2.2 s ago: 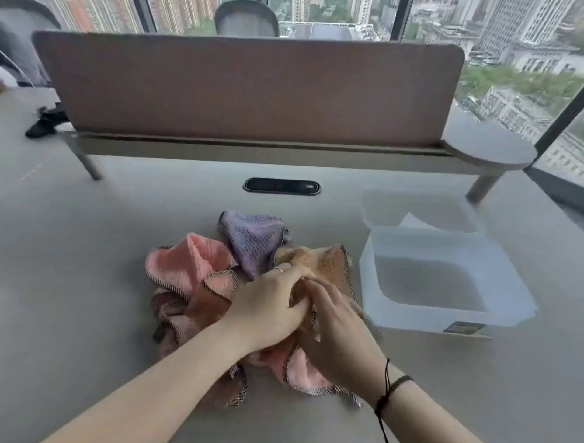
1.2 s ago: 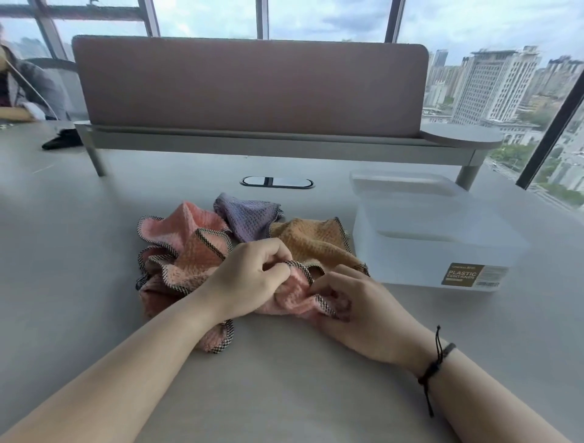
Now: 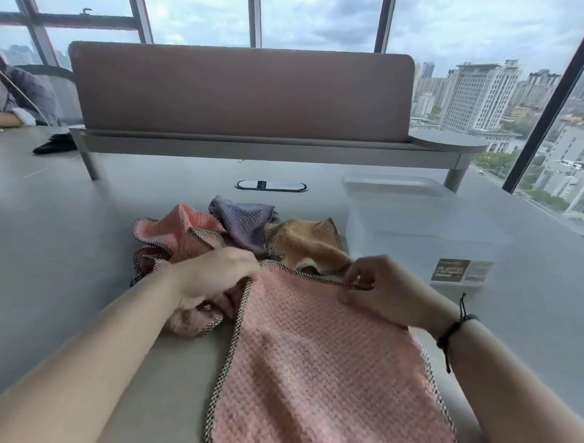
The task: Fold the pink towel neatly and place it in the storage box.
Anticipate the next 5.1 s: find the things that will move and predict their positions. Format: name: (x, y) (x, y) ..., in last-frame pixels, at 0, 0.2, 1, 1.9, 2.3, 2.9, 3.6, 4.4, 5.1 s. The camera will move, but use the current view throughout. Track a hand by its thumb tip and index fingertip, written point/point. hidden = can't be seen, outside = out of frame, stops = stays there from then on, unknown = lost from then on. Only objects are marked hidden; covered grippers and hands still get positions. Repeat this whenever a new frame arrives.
pink towel with checkered trim: (324, 361) (316, 357) (296, 342) (292, 345) (291, 345) (314, 349) (312, 349) (307, 332) (307, 315)
left hand: (261, 278)/(256, 285) (246, 281)/(233, 283) (245, 274)/(242, 269) (227, 293)/(230, 281) (229, 286)/(238, 283) (286, 295)/(305, 283) (293, 332)/(310, 287) (297, 393)/(285, 359) (254, 325)/(247, 311)
right hand: (337, 298)/(344, 288) (338, 288)/(345, 282) (350, 276)/(353, 268) (354, 313)/(351, 304) (353, 314)/(346, 305) (328, 287)/(326, 290) (321, 330)/(301, 285) (287, 361)/(312, 361) (355, 316)/(359, 310)

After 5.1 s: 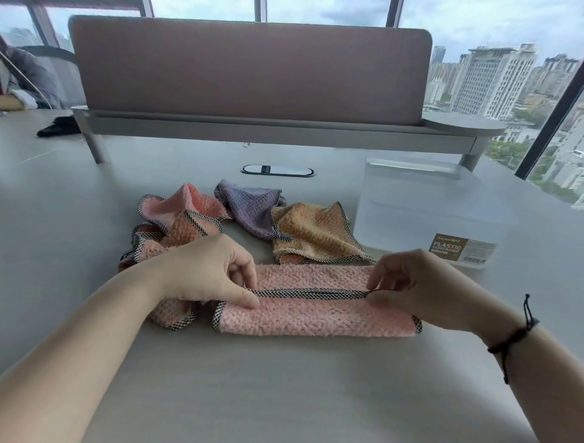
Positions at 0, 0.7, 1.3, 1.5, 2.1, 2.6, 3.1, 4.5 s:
pink towel with checkered trim: (317, 300) (310, 322) (308, 340) (308, 324) (310, 320) (308, 306) (311, 303) (310, 283)
brown towel with checkered trim: (314, 233) (314, 233) (314, 233) (314, 233) (306, 201) (298, 205) stops
purple towel: (250, 206) (250, 206) (250, 206) (250, 206) (245, 187) stops
left hand: (263, 308)/(255, 295) (283, 351)/(300, 330) (299, 315)/(312, 264) (300, 289)/(306, 247) (299, 214)/(296, 212) (289, 261)/(294, 237) (301, 325)/(288, 313) (296, 282)/(292, 282)
right hand: (366, 301)/(371, 295) (344, 280)/(374, 302) (299, 360)/(292, 263) (298, 342)/(290, 255) (306, 353)/(291, 258) (304, 325)/(293, 244) (352, 389)/(335, 355) (327, 288)/(326, 271)

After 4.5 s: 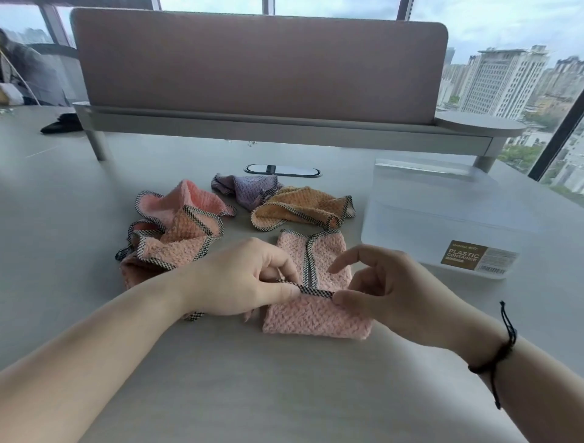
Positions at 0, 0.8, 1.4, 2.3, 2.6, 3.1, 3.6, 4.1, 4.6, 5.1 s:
pink towel with checkered trim: (315, 292) (312, 293) (313, 293) (315, 278) (314, 281) (321, 296) (321, 294) (321, 276) (315, 279) (311, 287)
left hand: (299, 291)/(295, 291) (306, 300)/(294, 280) (302, 321)/(292, 279) (306, 298)/(308, 284) (301, 268)/(287, 266) (313, 290)/(294, 272) (310, 318)/(323, 282) (305, 267)/(299, 265) (303, 259)/(277, 253) (303, 264)/(288, 218)
right hand: (333, 299)/(332, 280) (329, 304)/(328, 284) (327, 315)/(332, 299) (326, 313)/(336, 295) (334, 283)/(340, 272) (335, 301)/(333, 285) (334, 295)/(332, 284) (337, 280)/(335, 255) (327, 263)/(339, 265) (316, 281)/(355, 295)

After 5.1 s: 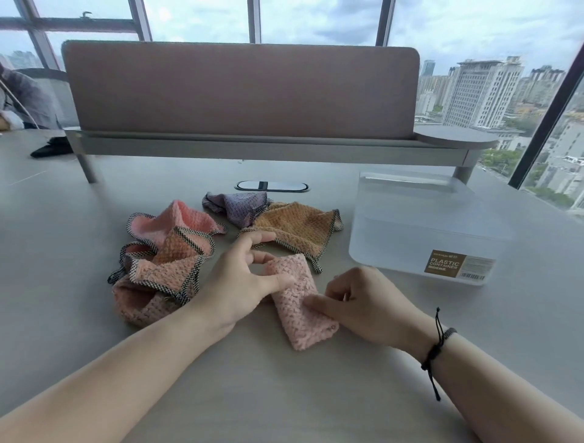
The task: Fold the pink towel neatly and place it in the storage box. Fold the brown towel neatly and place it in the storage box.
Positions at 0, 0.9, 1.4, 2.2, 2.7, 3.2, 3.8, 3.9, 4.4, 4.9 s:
pink towel with checkered trim: (300, 301) (391, 212) (384, 218) (376, 225) (371, 223) stops
brown towel with checkered trim: (296, 227) (296, 227) (296, 227) (296, 227) (298, 233) (293, 260) (281, 276) (285, 280) (289, 353) (282, 338)
left hand: (292, 280)/(277, 235) (382, 192)/(371, 171) (368, 210)/(370, 206) (369, 216)/(369, 217) (292, 271)/(294, 266) (265, 276)/(279, 252) (256, 253)/(261, 249) (238, 245)/(251, 244) (246, 271)/(239, 270) (238, 256)/(237, 251)
right hand: (304, 296)/(343, 307) (394, 214)/(403, 200) (401, 236)/(377, 228) (374, 235)/(368, 232) (286, 279)/(287, 255) (309, 272)/(314, 281) (336, 302)/(334, 299) (350, 295)/(340, 290) (351, 274)/(356, 278) (350, 261)/(343, 266)

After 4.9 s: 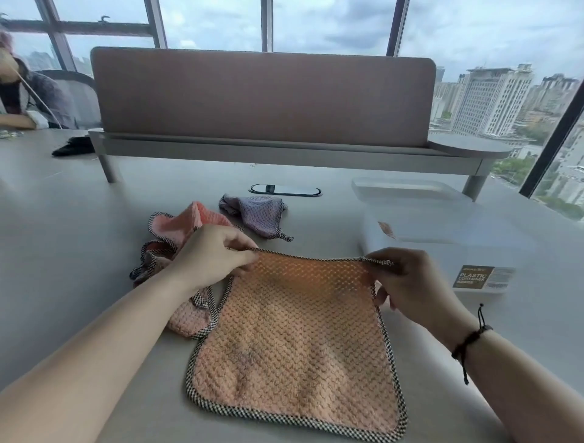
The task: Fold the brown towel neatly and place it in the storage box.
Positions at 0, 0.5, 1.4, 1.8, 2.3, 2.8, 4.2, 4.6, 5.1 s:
brown towel with checkered trim: (299, 340) (299, 346) (300, 349) (300, 353) (298, 340) (298, 316) (291, 291) stops
left hand: (256, 258)/(256, 253) (254, 280)/(247, 276) (252, 290)/(256, 281) (287, 297)/(310, 283) (300, 334)/(306, 276) (294, 326)/(271, 309) (259, 301)/(266, 281) (263, 294)/(268, 287) (288, 318)/(294, 290)
right hand: (367, 267)/(360, 271) (361, 291)/(371, 311) (366, 325)/(367, 318) (360, 285)/(361, 288) (299, 341)/(304, 271) (326, 372)/(327, 339) (359, 293)/(346, 296) (356, 295)/(346, 296) (284, 317)/(305, 303)

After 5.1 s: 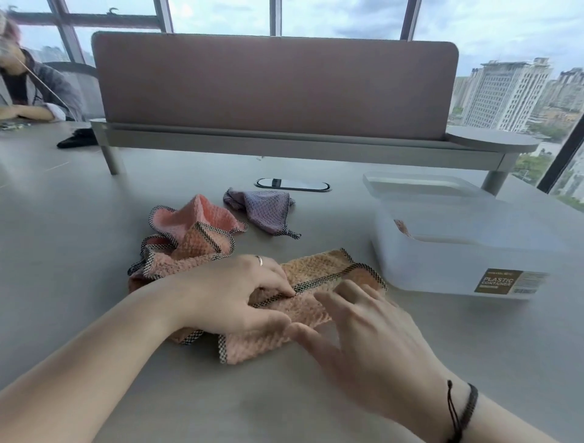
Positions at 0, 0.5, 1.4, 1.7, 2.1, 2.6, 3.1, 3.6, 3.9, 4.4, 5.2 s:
brown towel with checkered trim: (301, 297) (321, 317) (316, 315) (313, 311) (315, 295) (315, 295) (313, 292) (315, 292) (313, 292) (313, 285) (322, 296)
left hand: (295, 323)/(301, 292) (305, 350)/(322, 278) (305, 346)/(317, 270) (316, 349)/(308, 316) (305, 341)/(303, 314) (302, 303)/(296, 311) (299, 298)/(289, 299) (308, 329)/(328, 318) (307, 343)/(327, 317) (287, 318)/(313, 293) (297, 291)/(302, 268)
right hand: (291, 324)/(313, 306) (318, 354)/(321, 269) (368, 383)/(343, 360) (347, 331)/(353, 329) (352, 303)/(350, 305) (338, 311)/(338, 306) (339, 301)/(343, 294) (333, 305)/(340, 294) (324, 357)/(317, 312) (335, 306)/(335, 305) (339, 290)/(343, 269)

